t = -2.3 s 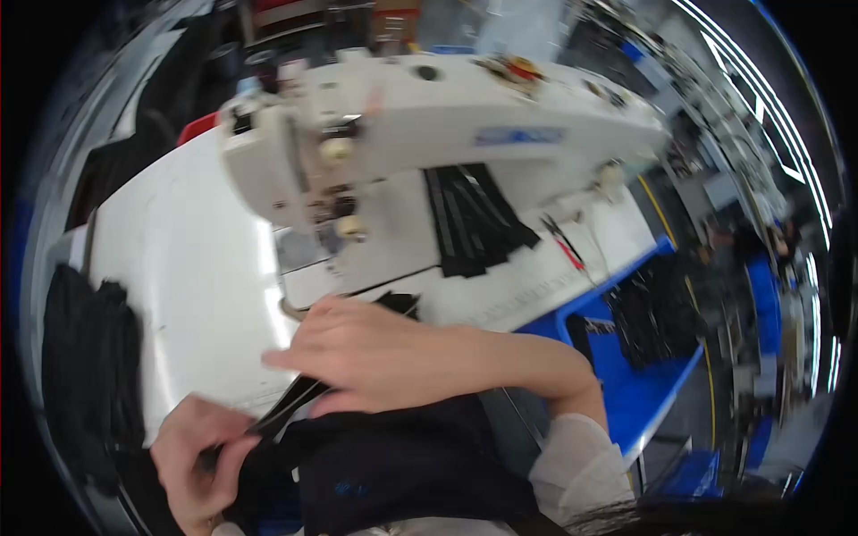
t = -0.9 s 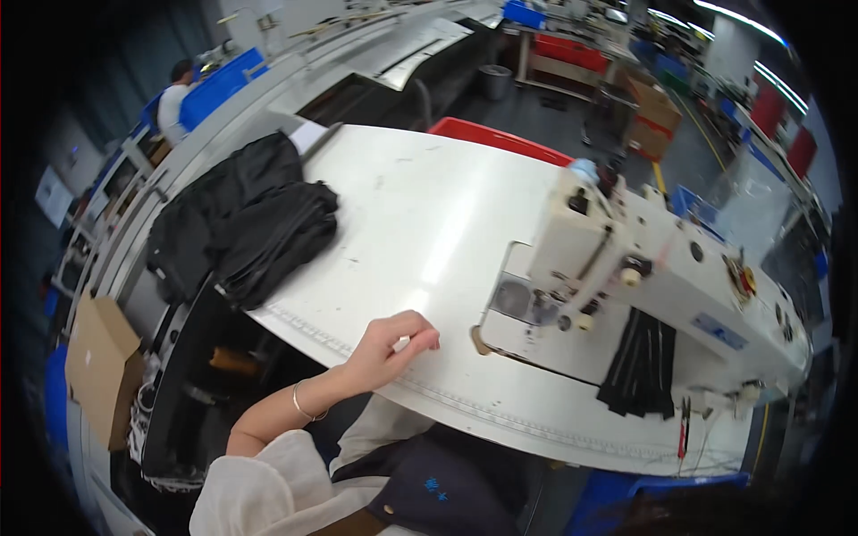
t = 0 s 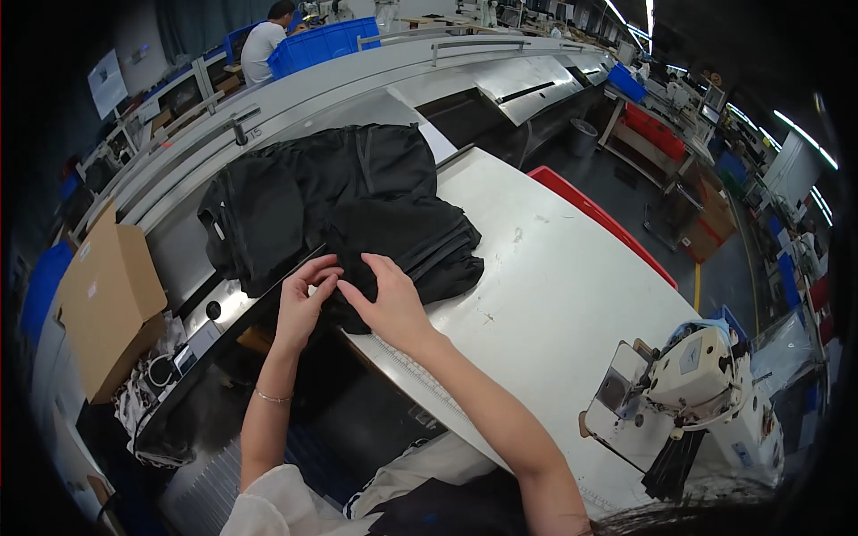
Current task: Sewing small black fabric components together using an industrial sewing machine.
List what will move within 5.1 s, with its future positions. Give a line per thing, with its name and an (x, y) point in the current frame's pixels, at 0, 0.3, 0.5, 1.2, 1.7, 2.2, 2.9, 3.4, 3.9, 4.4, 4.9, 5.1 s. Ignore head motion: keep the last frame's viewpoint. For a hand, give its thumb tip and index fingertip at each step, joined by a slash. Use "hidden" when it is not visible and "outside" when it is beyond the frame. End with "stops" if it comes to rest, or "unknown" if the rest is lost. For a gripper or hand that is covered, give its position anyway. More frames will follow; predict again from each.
black fabric pouch with white labels: (391, 248) (412, 234) (626, 190) (539, 377) (554, 393) (527, 400) (574, 416) (566, 414) (618, 398) (607, 397) stops
black zipper strip: hidden hidden hidden hidden hidden hidden hidden hidden (661, 470) (697, 523) (617, 502) (602, 507)
left hand: (338, 280)/(336, 258) (341, 293)/(359, 259) (344, 281)/(364, 263) (534, 426)/(546, 409) (558, 368)/(565, 355) (581, 356)/(590, 351) (610, 362)/(622, 346) (575, 349)/(586, 333) (599, 464)/(615, 459) (645, 490)/(671, 478) (610, 505)/(629, 486) (596, 501)/(610, 493)
right hand: (355, 283)/(366, 261) (472, 226)/(466, 225) (684, 199)/(673, 190) (450, 466)/(455, 439) (549, 427)/(546, 405) (523, 442)/(520, 413) (583, 444)/(581, 425) (602, 469)/(612, 445) (687, 428)/(698, 415) outside (599, 513)/(616, 497) (596, 510)/(617, 496)

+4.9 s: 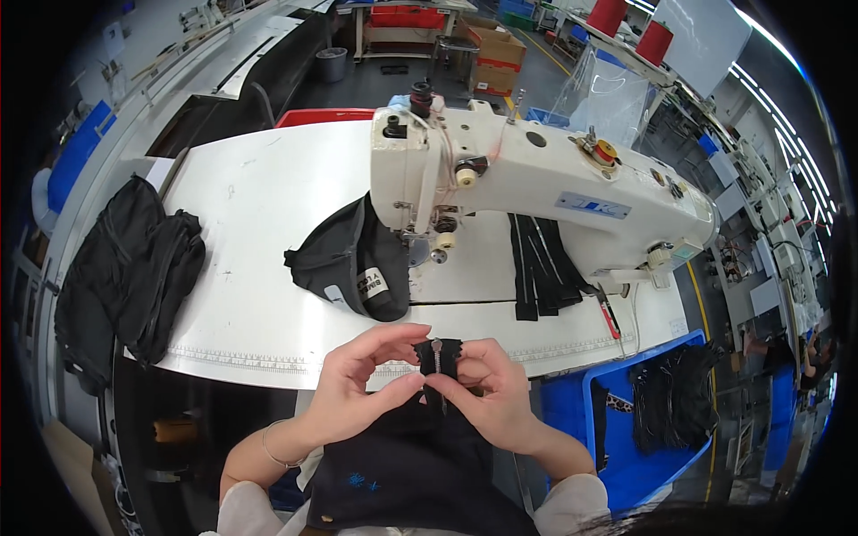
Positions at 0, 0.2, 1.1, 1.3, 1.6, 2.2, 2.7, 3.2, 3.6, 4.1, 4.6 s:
black fabric pouch with white labels: (349, 265) (349, 265) (349, 265) (349, 265) (342, 248) (305, 227) hidden hidden hidden hidden (308, 254)
black zipper strip: (437, 362) (420, 378) (396, 414) (408, 403) (425, 340) (405, 337) (402, 348) (402, 347) (402, 343) (401, 346) (401, 330)
left hand: (420, 372)/(426, 338) (405, 376)/(410, 358) (364, 428)/(369, 418) (389, 372)/(400, 368) (371, 323)/(378, 292) (377, 303)/(390, 286) (362, 305)/(385, 282) (362, 307)/(384, 285) (365, 311)/(383, 295) (373, 308)/(384, 295) (375, 317)/(390, 298)
right hand: (432, 385)/(442, 356) (419, 384)/(428, 356) (403, 425)/(392, 387) (412, 414)/(399, 390) (435, 351)/(418, 328) (418, 314)/(415, 301) (409, 345)/(403, 317) (417, 320)/(419, 318) (413, 313)/(415, 309) (415, 323)/(414, 318) (409, 318)/(394, 292)

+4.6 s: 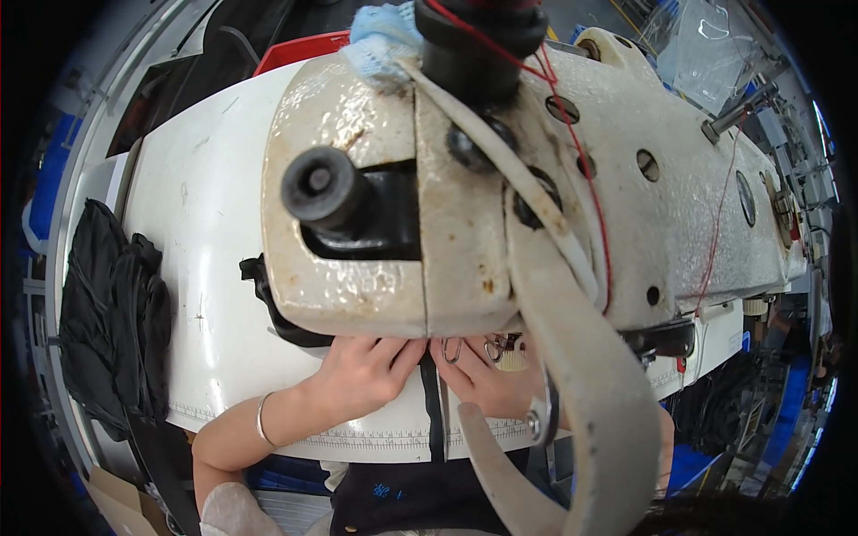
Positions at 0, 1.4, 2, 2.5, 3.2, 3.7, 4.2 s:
black fabric pouch with white labels: (284, 319) (297, 264) (295, 316) (302, 345) (300, 349) (290, 284) (344, 390)
left hand: (398, 359)/(417, 336) (352, 327)/(364, 310) (393, 350)/(410, 327) (397, 374)/(410, 355) (400, 378)/(419, 356) (388, 319)/(393, 294) (389, 462)/(373, 462)
right hand: (444, 362)/(423, 338) (467, 352)/(455, 334) (451, 357)/(439, 349) (460, 389)/(445, 371) (456, 387)/(441, 374) (466, 347)/(439, 330) (437, 488)/(418, 442)

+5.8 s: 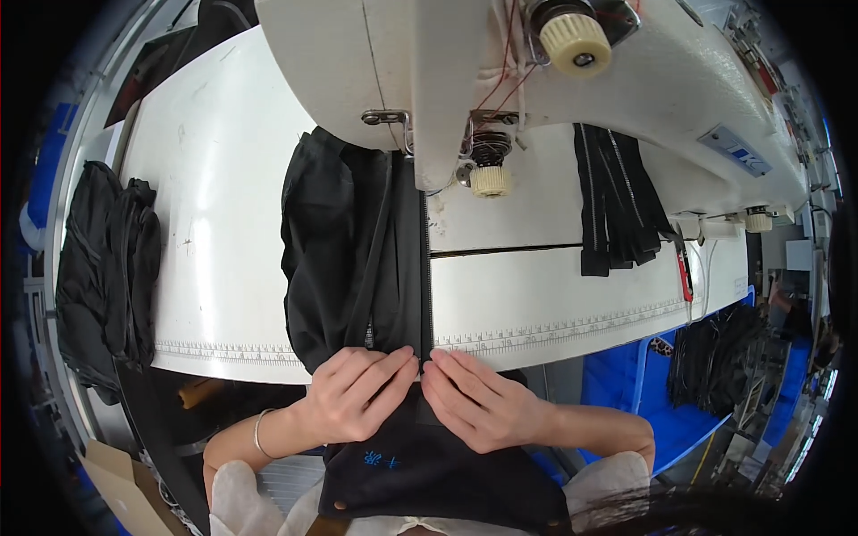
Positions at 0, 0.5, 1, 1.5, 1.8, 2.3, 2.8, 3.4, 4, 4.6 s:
black fabric pouch with white labels: (349, 255) (331, 171) (351, 252) (350, 251) (348, 251) (346, 251) hidden hidden hidden hidden
black zipper strip: (425, 275) (421, 275) (426, 275) (425, 275) (423, 275) (425, 261) (463, 309) (464, 318) (469, 316) (473, 310)
left hand: (388, 386)/(409, 360) (273, 203)/(273, 188) (400, 376)/(415, 354) (396, 380)/(413, 355) (393, 381)/(413, 353) (393, 314)/(409, 282) (372, 245)/(397, 222) (358, 251)/(385, 221) (357, 243)/(393, 212) (371, 215)/(389, 194)
right hand: (447, 405)/(438, 379) (450, 405)/(441, 378) (449, 410)/(440, 382) (450, 410)/(438, 382) (448, 414)/(437, 384) (459, 351)/(441, 322) (447, 259)/(444, 246) (453, 281)/(446, 255) (455, 263)/(448, 243) (445, 247)/(427, 221)

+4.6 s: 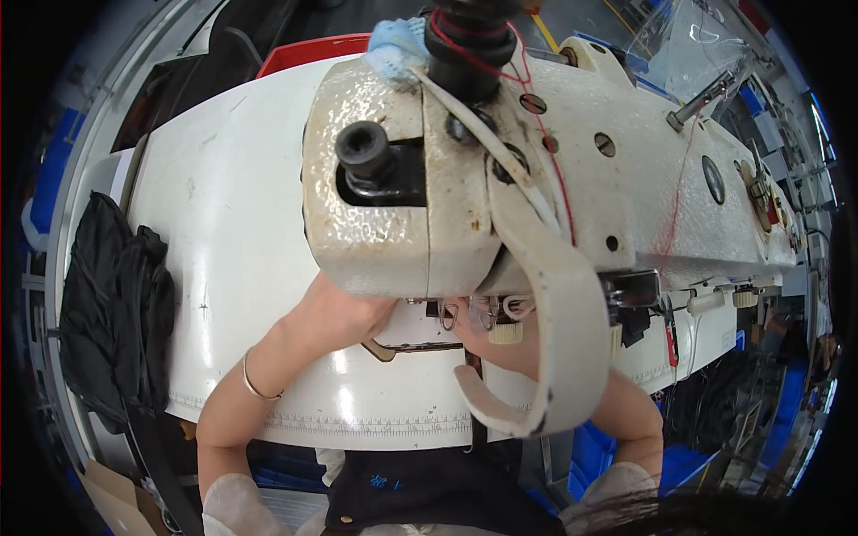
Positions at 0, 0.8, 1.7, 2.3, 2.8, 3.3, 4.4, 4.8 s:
black fabric pouch with white labels: hidden (300, 373) (279, 357) (291, 282) (289, 291) (304, 252) (307, 293) (305, 277)
black zipper strip: (476, 382) (399, 403) (394, 386) (417, 370) (418, 368) (423, 356) (423, 411) (423, 411)
left hand: (386, 299)/(404, 282) (351, 370)/(359, 359) (378, 326)/(382, 295) (415, 248)/(427, 213) (395, 254)/(411, 214) (248, 327)/(243, 310) (224, 356)/(257, 340) (360, 302)/(348, 283)
right hand: (452, 324)/(436, 301) (405, 421)/(410, 416) (415, 382)/(400, 370) (466, 312)/(441, 297) (454, 339)/(423, 313) (411, 449)/(384, 438) (359, 302)/(355, 277) (352, 326)/(367, 312)

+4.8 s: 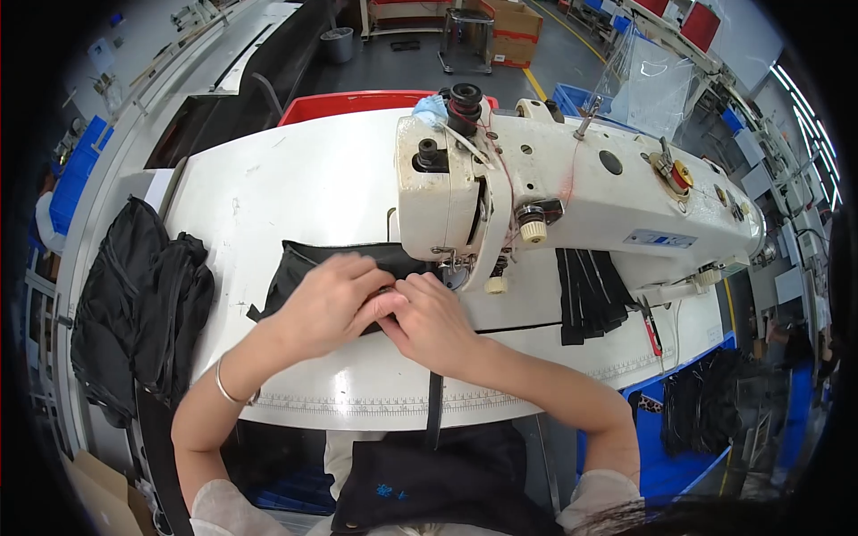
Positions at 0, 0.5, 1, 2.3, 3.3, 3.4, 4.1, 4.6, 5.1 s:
black fabric pouch with white labels: (342, 275) (335, 296) (339, 291) (314, 279) (300, 303) (295, 314) (295, 324) (295, 329) (288, 328)
black zipper strip: (436, 389) (436, 389) (436, 389) (446, 359) (439, 349) (438, 350) (433, 358) stops
left hand: (386, 293)/(376, 281) (332, 313)/(310, 316) (340, 319)/(350, 304) (389, 323)/(407, 295) (394, 331)/(405, 310) (389, 325)/(399, 311) (398, 333)/(418, 303) (399, 332)/(414, 305) (392, 334)/(398, 309)
right hand: (377, 319)/(389, 308) (369, 320)/(389, 319) (380, 316)/(390, 308) (453, 336)/(429, 311) (457, 342)/(444, 331) (457, 346)/(448, 338) (454, 358)/(458, 354) (437, 361)/(439, 352) (463, 357)/(469, 350)

